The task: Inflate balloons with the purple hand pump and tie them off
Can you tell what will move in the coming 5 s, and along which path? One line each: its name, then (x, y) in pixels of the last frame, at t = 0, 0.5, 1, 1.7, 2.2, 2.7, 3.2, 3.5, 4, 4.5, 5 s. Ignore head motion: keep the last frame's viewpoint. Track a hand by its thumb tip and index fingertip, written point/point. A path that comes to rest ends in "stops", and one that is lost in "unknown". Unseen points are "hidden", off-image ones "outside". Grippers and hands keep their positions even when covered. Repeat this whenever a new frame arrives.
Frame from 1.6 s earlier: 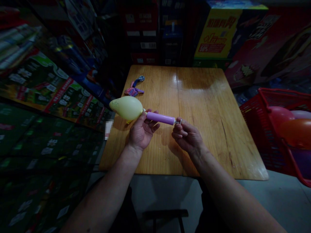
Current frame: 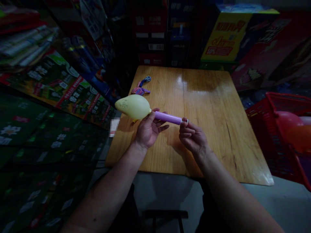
right hand: (184, 123)/(185, 120) (187, 122)/(188, 120) (187, 122)/(188, 120) (187, 121)/(188, 119) (188, 121)/(188, 119) (189, 121)/(190, 119) (195, 121)/(195, 119) (186, 123)/(187, 121) stops

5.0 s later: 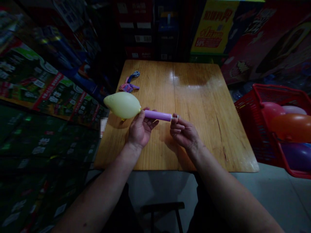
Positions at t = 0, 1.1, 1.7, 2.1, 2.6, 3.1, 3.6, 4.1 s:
yellow balloon: (123, 105) (113, 104) (107, 104) (113, 103) (104, 102) (104, 102) (114, 104) (119, 106)
purple hand pump: (158, 116) (151, 113) (146, 111) (149, 112) (145, 111) (145, 111) (152, 113) (157, 116)
left hand: (143, 111)/(148, 109) (135, 108)/(141, 107) (135, 108)/(140, 107) (136, 108)/(141, 107) (134, 108)/(139, 106) (134, 108)/(140, 107) (137, 110)/(143, 108) (138, 110)/(144, 108)
right hand: (175, 118)/(175, 116) (179, 117)/(179, 115) (182, 116)/(183, 114) (181, 116)/(181, 114) (181, 116)/(182, 114) (180, 116)/(181, 114) (179, 116)/(180, 115) (178, 117)/(178, 116)

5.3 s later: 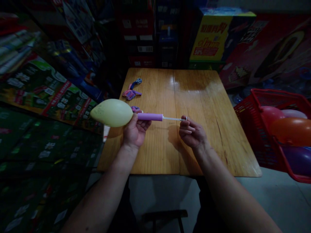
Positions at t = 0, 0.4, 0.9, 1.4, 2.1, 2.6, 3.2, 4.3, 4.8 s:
yellow balloon: (112, 113) (115, 110) (125, 110) (113, 113) (116, 109) (120, 108) (96, 107) outside outside
purple hand pump: (150, 117) (152, 116) (159, 121) (150, 117) (152, 119) (158, 123) (164, 119) (165, 124) (165, 124)
left hand: (142, 116)/(146, 114) (143, 116)/(147, 113) (144, 116)/(149, 114) (140, 115)/(145, 113) (140, 115)/(145, 114) (145, 119)/(149, 117) (121, 115)/(125, 114) outside/(121, 220) outside
right hand: (180, 120)/(181, 119) (183, 120)/(183, 119) (180, 122)/(180, 120) (181, 121)/(182, 120) (183, 121)/(183, 120) (173, 123)/(170, 123) (168, 126)/(170, 124) outside outside

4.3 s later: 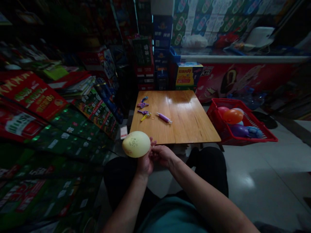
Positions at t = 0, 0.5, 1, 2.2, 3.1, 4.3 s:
yellow balloon: (137, 144) (134, 150) (139, 149) (145, 154) (147, 148) (157, 156)
small rubber band: (153, 118) (153, 118) (153, 118) (153, 118) (150, 121) (157, 140)
left hand: (151, 146)/(151, 139) (152, 152)/(154, 148) (156, 155)/(158, 151) (148, 144)/(150, 144) (146, 136)/(147, 138) (157, 142)/(156, 138)
right hand: (150, 148)/(151, 149) (152, 154)/(154, 157) (155, 150)/(156, 153) (150, 137)/(152, 141) (151, 122)/(152, 124) (159, 139)/(160, 140)

